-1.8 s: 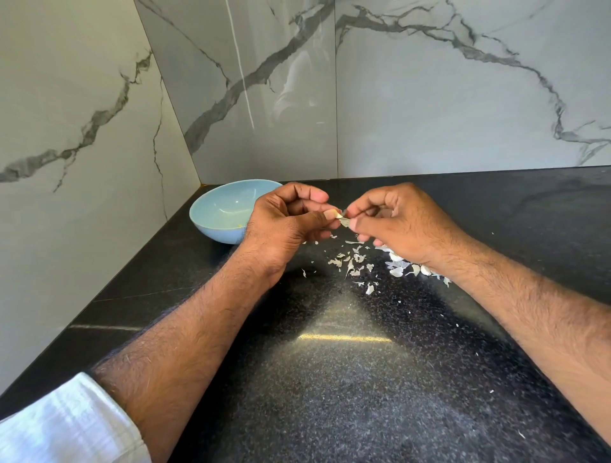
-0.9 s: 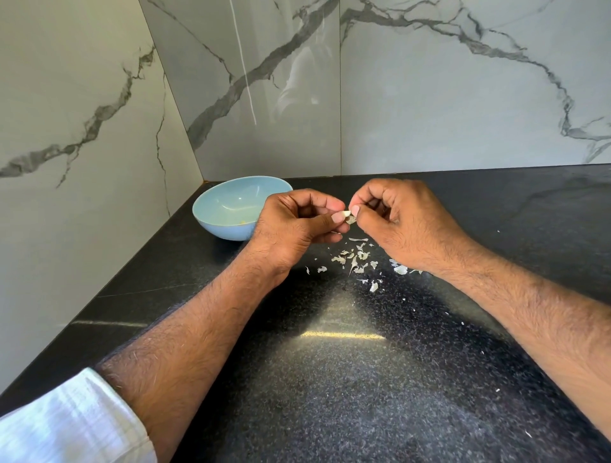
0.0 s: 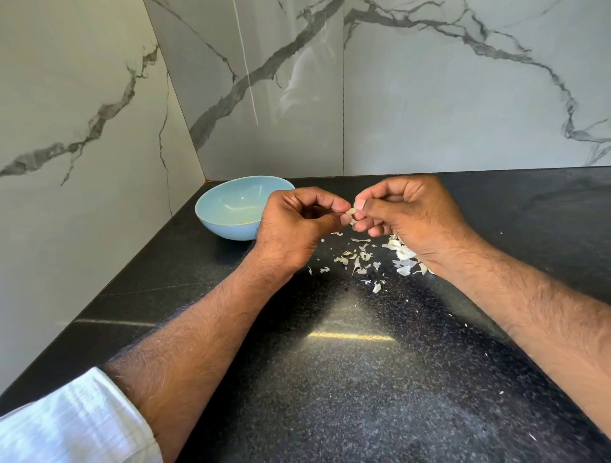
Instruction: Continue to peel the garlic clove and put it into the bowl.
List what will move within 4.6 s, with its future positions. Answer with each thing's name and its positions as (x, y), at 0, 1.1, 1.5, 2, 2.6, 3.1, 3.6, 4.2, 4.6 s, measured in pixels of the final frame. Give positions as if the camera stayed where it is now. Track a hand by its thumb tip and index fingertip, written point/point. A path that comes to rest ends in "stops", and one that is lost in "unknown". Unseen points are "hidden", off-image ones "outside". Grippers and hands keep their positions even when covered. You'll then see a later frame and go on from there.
right hand: (359, 207)/(358, 200) (355, 217)/(363, 196) (353, 223)/(367, 194) (354, 218)/(355, 219) (357, 217)/(356, 225) (356, 219)/(353, 220) (353, 215)/(358, 217) (354, 210)/(356, 210) (351, 218)/(349, 206)

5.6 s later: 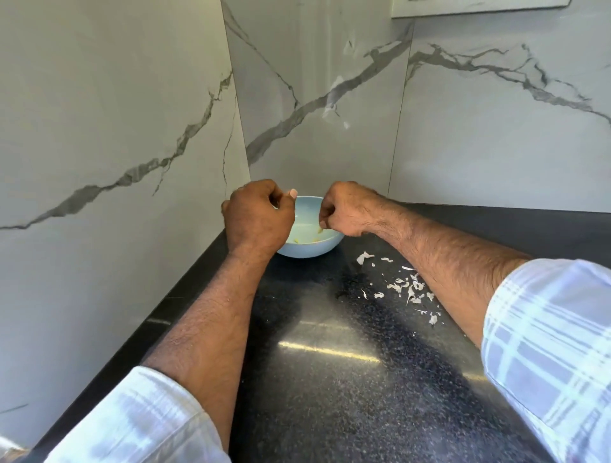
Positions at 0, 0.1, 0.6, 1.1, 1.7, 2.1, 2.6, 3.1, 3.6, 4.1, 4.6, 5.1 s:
garlic clove with thin stem: hidden hidden hidden hidden hidden (439, 249) (398, 256) (403, 236) (384, 234) (395, 249) (391, 244) (387, 240)
left hand: (291, 187)/(281, 205) (296, 188)/(286, 205) (423, 217)/(410, 228) (405, 237)/(395, 244) (400, 239)/(391, 247) (400, 241)/(392, 248) (368, 242)/(364, 250) (387, 249)/(379, 244) (379, 241)/(374, 241) (361, 246)/(356, 244) (355, 250)/(351, 251) (354, 248)/(352, 251)
right hand: (322, 224)/(318, 220) (322, 223)/(326, 217) (470, 257)/(464, 252) (461, 271)/(446, 265) (450, 257)/(436, 258) (442, 252)/(441, 247) (390, 258)/(385, 259) (405, 242)/(413, 239) (432, 246)/(411, 236) (394, 249)/(395, 249) (389, 264)/(391, 270) (387, 247)/(387, 254)

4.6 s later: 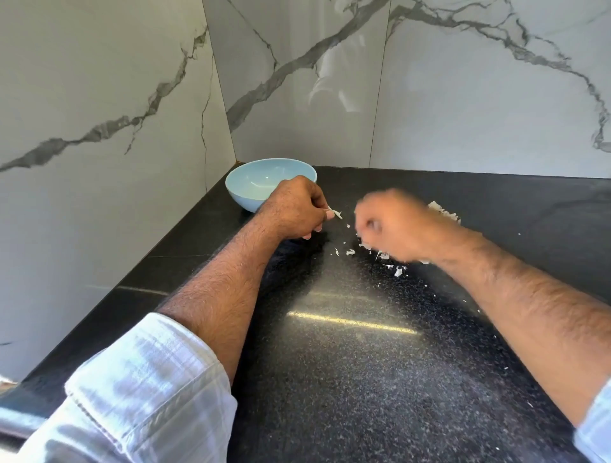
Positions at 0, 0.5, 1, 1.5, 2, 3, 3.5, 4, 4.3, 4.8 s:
garlic clove with thin stem: (363, 204) (358, 199) (392, 188) (384, 200) (383, 208) (386, 205) (390, 197) stops
left hand: (330, 211)/(327, 212) (329, 210)/(327, 212) (367, 206)/(363, 203) (381, 200)/(374, 200) (372, 203)/(369, 210) (377, 205)/(375, 209) (379, 204)/(375, 204) (375, 197)/(378, 201) (376, 196)/(381, 199) (376, 196)/(378, 202)
right hand: (362, 223)/(362, 228) (358, 206)/(358, 212) (397, 198)/(393, 192) (390, 204)/(390, 203) (391, 211)/(391, 212) (391, 214)/(390, 214) (397, 207)/(391, 208) (393, 206)/(389, 209) (398, 205)/(391, 210) (394, 196)/(400, 201)

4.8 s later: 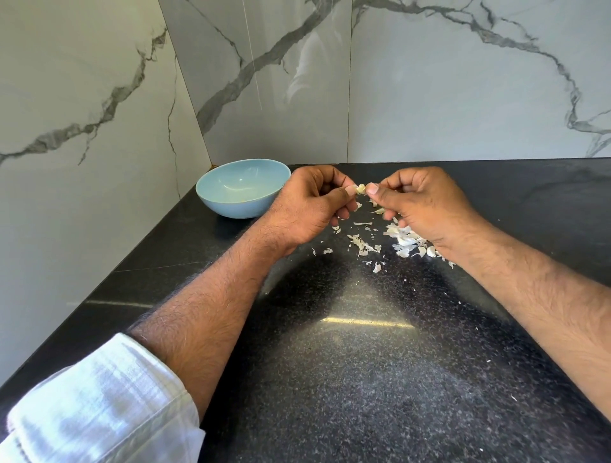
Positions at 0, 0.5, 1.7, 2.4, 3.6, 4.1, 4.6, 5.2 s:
garlic clove with thin stem: (362, 189) (360, 192) (374, 183) (369, 187) (375, 186) (368, 181) (357, 179) (369, 184)
left hand: (349, 191)/(351, 197) (349, 188)/(349, 195) (329, 203)/(346, 192) (360, 193)/(359, 199) (345, 173)/(353, 198) (360, 188)/(365, 196) (354, 186)/(355, 190) (363, 197)/(364, 194)

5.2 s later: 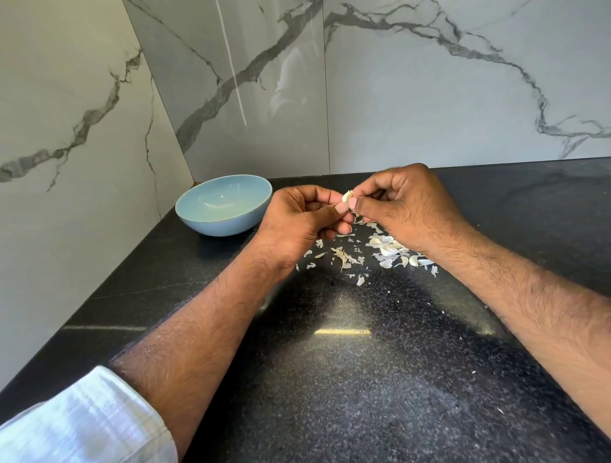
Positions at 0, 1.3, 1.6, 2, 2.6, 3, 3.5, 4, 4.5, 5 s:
garlic clove with thin stem: (347, 197) (350, 199) (330, 186) (343, 195) (350, 202) (347, 203) (342, 193) (344, 201) (355, 203) (356, 194)
left hand: (343, 210)/(344, 207) (345, 205)/(349, 210) (331, 195)/(337, 193) (339, 200)/(340, 207) (343, 206)/(342, 214) (341, 210)/(343, 217) (339, 205)/(345, 213) (343, 210)/(345, 221) (346, 210)/(352, 218) (348, 214)/(355, 218)
right hand: (351, 200)/(352, 197) (356, 200)/(355, 206) (363, 205)/(366, 206) (358, 206)/(372, 206) (357, 202)/(356, 208) (359, 202)/(353, 209) (361, 196)/(359, 201) (349, 200)/(347, 198) (358, 195)/(351, 199) (362, 195)/(354, 199)

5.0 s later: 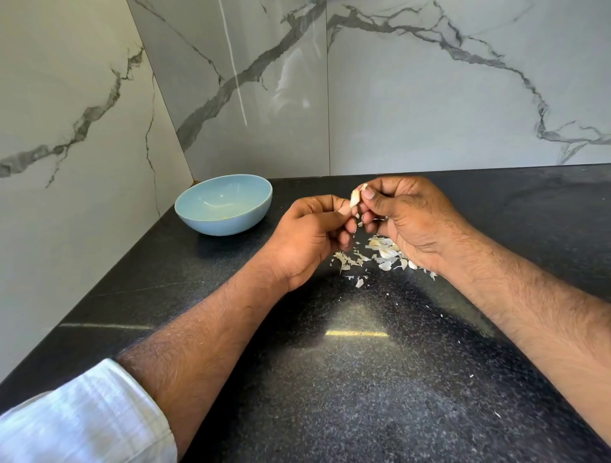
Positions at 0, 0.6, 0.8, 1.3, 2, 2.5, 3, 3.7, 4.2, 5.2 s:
garlic clove with thin stem: (356, 196) (348, 199) (351, 205) (357, 205) (356, 203) (361, 201) (349, 207) stops
left hand: (348, 216)/(355, 220) (339, 210)/(345, 220) (345, 211)/(348, 221) (349, 215)/(351, 224) (337, 218)/(338, 222) (337, 226)/(328, 213) (342, 212)/(340, 215) (346, 219)/(342, 214) (344, 213)/(344, 216) (343, 211)/(345, 206)
right hand: (362, 197)/(354, 201) (355, 199)/(352, 203) (353, 202)/(351, 198) (356, 204)/(353, 207) (357, 209)/(355, 213) (365, 207)/(360, 207) (356, 211)/(353, 214) (355, 211)/(348, 217) (355, 210)/(349, 219) (358, 207)/(351, 213)

